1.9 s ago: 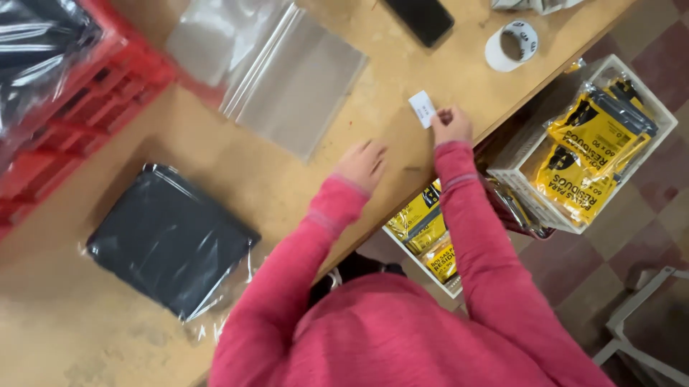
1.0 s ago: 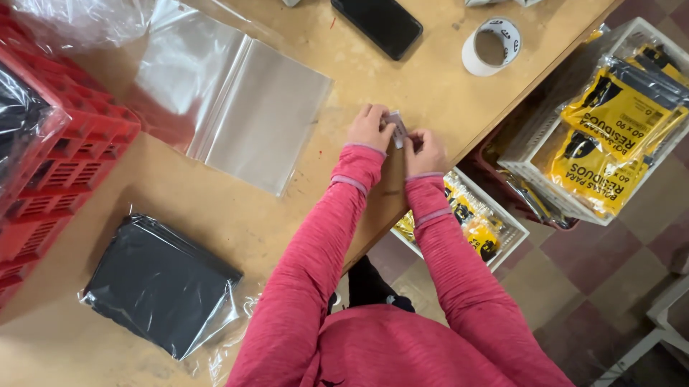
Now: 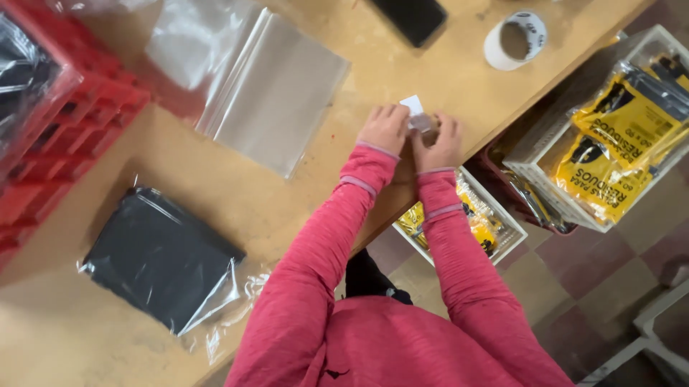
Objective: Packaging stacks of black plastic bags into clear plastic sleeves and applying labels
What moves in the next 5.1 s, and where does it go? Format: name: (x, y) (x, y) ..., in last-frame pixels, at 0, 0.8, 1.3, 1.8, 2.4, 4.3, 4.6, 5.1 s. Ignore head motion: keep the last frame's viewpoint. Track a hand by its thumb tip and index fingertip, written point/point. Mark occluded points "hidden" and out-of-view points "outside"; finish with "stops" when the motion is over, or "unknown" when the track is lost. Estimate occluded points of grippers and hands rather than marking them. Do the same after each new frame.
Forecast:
small white paper label: (420, 123) (259, 309) (114, 259) (154, 263) outside outside outside outside
small white paper label: (411, 108) (276, 218) (276, 218) (276, 218) (276, 218) hidden hidden hidden
stack of black bags in clear sleeve: (162, 259) (162, 259) (132, 238) (183, 233) outside outside outside outside
red plastic crate of packaged bags: (54, 124) (54, 124) (54, 124) (54, 124) (54, 124) outside outside outside
left hand: (408, 118)/(406, 119) (201, 313)/(203, 314) (193, 324)/(195, 321) (173, 287)/(174, 284) outside outside outside outside
right hand: (413, 129)/(432, 119) (267, 301)/(259, 305) (180, 285)/(154, 267) (212, 233)/(237, 212) outside unknown

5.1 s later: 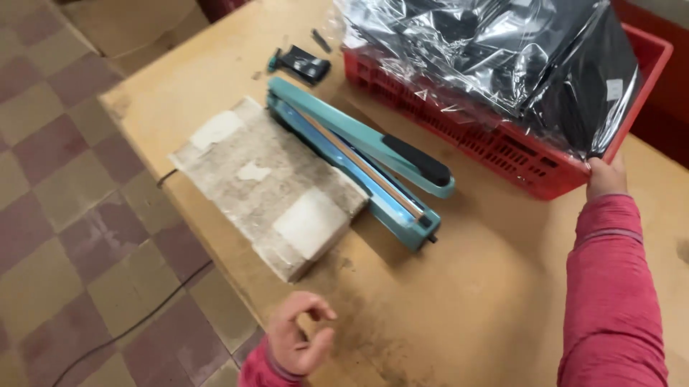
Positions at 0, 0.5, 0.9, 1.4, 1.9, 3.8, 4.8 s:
small white paper label: (518, 29) outside outside outside hidden hidden hidden
stack of black bags in clear sleeve: (490, 27) (449, 21) (449, 21) (449, 21) (449, 21) hidden hidden
red plastic crate of packaged bags: (506, 86) (435, 71) (435, 71) (435, 71) (435, 71) (435, 71) hidden
green-handled screwdriver with small dark tools: (274, 61) (274, 61) (274, 61) (304, 68) (339, 87) (313, 251) outside
flat black rectangular cover: (305, 66) (305, 66) (305, 66) (327, 101) (300, 130) (376, 344) outside
left hand: (328, 329)/(317, 303) (154, 198)/(150, 192) (280, 79)/(275, 79) (302, 81)/(302, 77) (330, 88)/(336, 85) (312, 265)/(326, 254) outside
right hand: (595, 159)/(597, 147) (520, 59)/(522, 68) (310, 69)/(312, 68) (324, 114)/(344, 105) (305, 145)/(312, 131) (387, 336)/(387, 323) outside

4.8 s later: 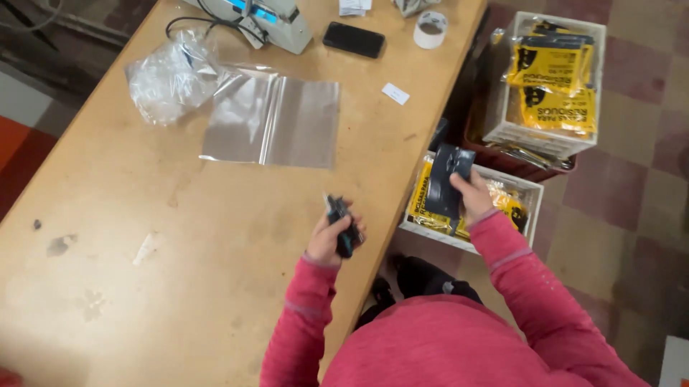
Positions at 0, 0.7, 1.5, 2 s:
green-handled screwdriver with small dark tools: (340, 224) outside outside outside
flat black rectangular cover: (449, 181) (382, 65) (392, 42) (395, 43)
left hand: (352, 216)/(350, 201) outside outside outside
right hand: (448, 174)/(453, 162) (386, 53)/(393, 39) (398, 27)/(397, 18) (399, 29)/(398, 19)

